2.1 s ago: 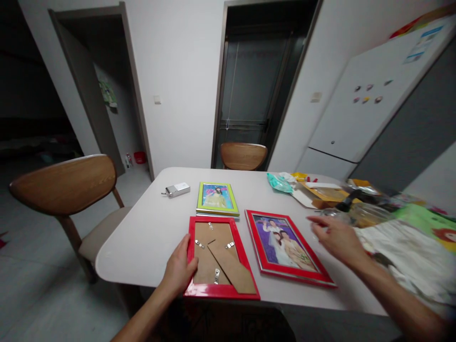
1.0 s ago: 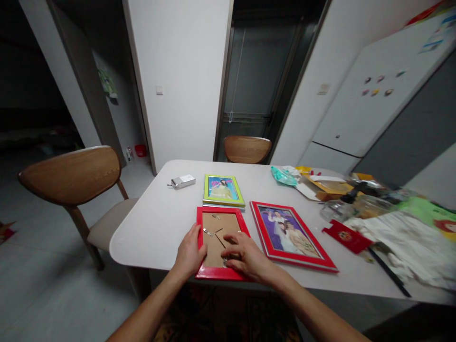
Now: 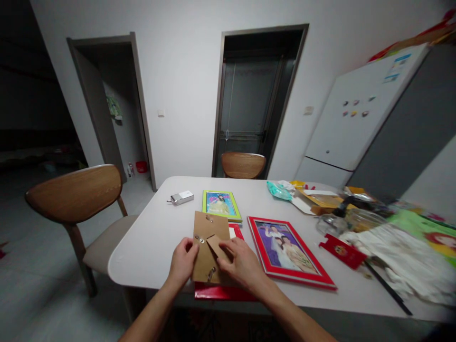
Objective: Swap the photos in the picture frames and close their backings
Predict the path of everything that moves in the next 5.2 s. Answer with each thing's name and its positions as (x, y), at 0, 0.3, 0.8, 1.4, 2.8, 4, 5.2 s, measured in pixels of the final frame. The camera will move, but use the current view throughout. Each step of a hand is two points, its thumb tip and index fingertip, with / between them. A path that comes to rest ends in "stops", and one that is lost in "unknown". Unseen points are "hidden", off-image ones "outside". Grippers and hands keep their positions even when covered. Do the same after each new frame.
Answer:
red picture frame: (232, 258) (225, 258) (223, 258) (224, 253) (226, 258) (228, 259) (224, 258)
brown backing board with stand: (212, 247) (177, 246) (164, 254) (159, 254) stops
wedding couple photo: hidden (222, 255) (222, 255) (223, 251) (198, 255) (211, 242) (223, 255)
left hand: (198, 245)/(198, 245) (164, 242)/(164, 245) (151, 246)/(147, 237) (229, 279)/(220, 248) (181, 272)/(179, 253) (200, 245)/(202, 237) (219, 292)/(218, 265)
right hand: (221, 256)/(219, 246) (237, 252)/(235, 245) (233, 264)/(229, 260) (242, 245)/(240, 231) (243, 249)/(241, 245) (224, 242)/(220, 240) (234, 247)/(238, 240)

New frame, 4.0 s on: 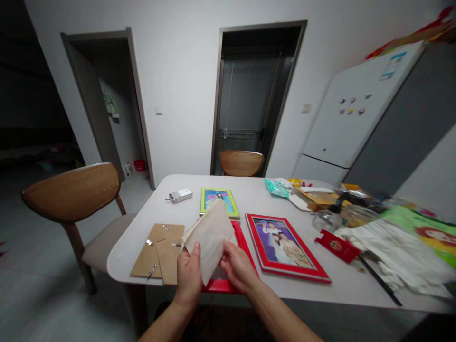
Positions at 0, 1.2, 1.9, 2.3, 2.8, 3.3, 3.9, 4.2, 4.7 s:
brown backing board with stand: (160, 252) (160, 252) (157, 254) (208, 249) (221, 251) stops
wedding couple photo: (209, 239) (222, 252) (222, 252) (222, 252) hidden hidden hidden hidden hidden
left hand: (198, 242)/(200, 234) (217, 288)/(217, 262) (146, 280)/(147, 262) (204, 279)/(202, 255) (217, 281)/(213, 258) (222, 298)/(214, 264) (222, 296)/(214, 265) (222, 297)/(213, 272) (223, 296)/(213, 272)
right hand: (223, 239)/(219, 237) (232, 244)/(237, 237) (165, 277)/(167, 255) (229, 269)/(220, 249) (238, 272)/(230, 257) (234, 260)/(231, 254) (237, 251)/(232, 250) (236, 245)/(235, 247) (239, 254)/(234, 250)

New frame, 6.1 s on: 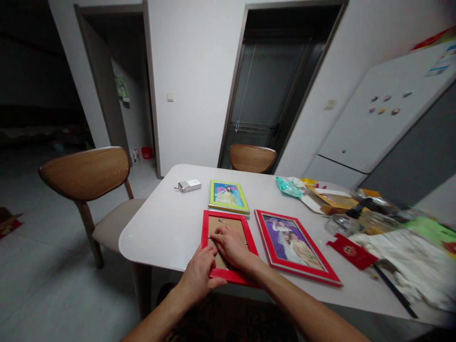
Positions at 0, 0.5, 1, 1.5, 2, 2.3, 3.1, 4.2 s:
red picture frame: (229, 245) (229, 246) (231, 248) (245, 219) (291, 232) (294, 240) (291, 233) (291, 233)
brown backing board with stand: (227, 242) (227, 244) (229, 246) (244, 216) hidden hidden hidden hidden
lime green picture frame: (228, 197) (228, 197) (228, 197) (228, 197) (228, 197) (228, 197) (231, 195) (241, 215)
left hand: (226, 285)/(219, 271) (224, 284)/(218, 267) (229, 294)/(227, 266) (248, 246)/(246, 240) (282, 252)/(268, 228) (284, 267)/(279, 246) (230, 214)/(223, 200) (229, 219)/(225, 209)
right hand: (215, 238)/(212, 239) (221, 217)/(225, 221) (226, 215)/(227, 219) (255, 232)/(248, 230) (311, 230)/(310, 221) (316, 237)/(313, 229) (251, 208)/(250, 200) (247, 255)/(243, 241)

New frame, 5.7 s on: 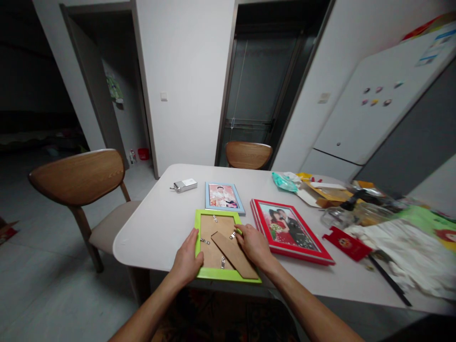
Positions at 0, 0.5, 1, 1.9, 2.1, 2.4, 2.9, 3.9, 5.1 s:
brown backing board with stand: (222, 242) (222, 242) (222, 244) (220, 243) (220, 243) (221, 244) (221, 242) (174, 239) (167, 242)
left hand: (199, 253)/(196, 230) (199, 253)/(198, 231) (198, 254)/(198, 231) (199, 255)/(198, 232) (199, 254)/(199, 232) (199, 255)/(199, 232) (200, 254)/(197, 232) (161, 238)/(159, 232) (175, 252)/(175, 233)
right hand: (239, 233)/(235, 228) (205, 239)/(205, 240) (211, 239)/(207, 237) (218, 221)/(218, 223) (218, 220)/(216, 222) (216, 221)/(213, 220) (226, 253)/(223, 240) (245, 243)/(245, 228) (249, 242)/(248, 228)

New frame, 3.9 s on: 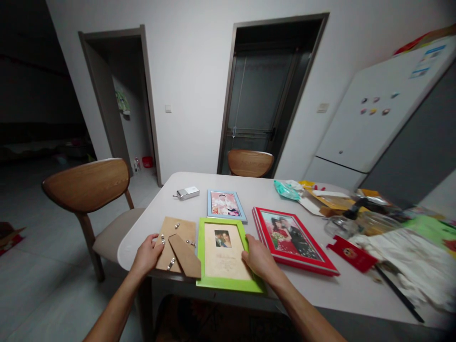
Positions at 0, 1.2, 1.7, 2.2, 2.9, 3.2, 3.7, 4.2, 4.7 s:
photo of woman in pale gown: hidden (197, 244) (202, 248) (203, 240) (234, 245) (231, 248) stops
brown backing board with stand: (177, 245) (172, 245) (172, 245) (172, 245) (172, 245) (172, 245) (172, 245) (178, 245) (184, 238)
left hand: (164, 244)/(162, 238) (177, 259)/(178, 239) (183, 261)/(182, 245) (205, 271)/(211, 244) (215, 255)/(210, 236) (218, 278)/(218, 254) (224, 295)/(224, 266) (171, 280)/(172, 252) (178, 267)/(176, 247)
right hand: (247, 251)/(246, 235) (251, 250)/(250, 236) (244, 250)/(242, 240) (215, 238)/(210, 231) (245, 238)/(240, 228) (245, 241)/(238, 233) (239, 243)/(244, 243) (202, 256)/(202, 246) (200, 266)/(192, 248)

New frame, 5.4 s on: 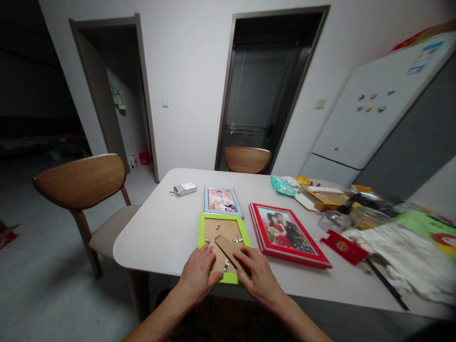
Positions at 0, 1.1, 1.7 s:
left hand: (219, 276)/(218, 258) (219, 288)/(216, 269) (218, 288)/(215, 267)
right hand: (241, 269)/(233, 255) (233, 259)/(226, 254) (223, 253)/(216, 252)

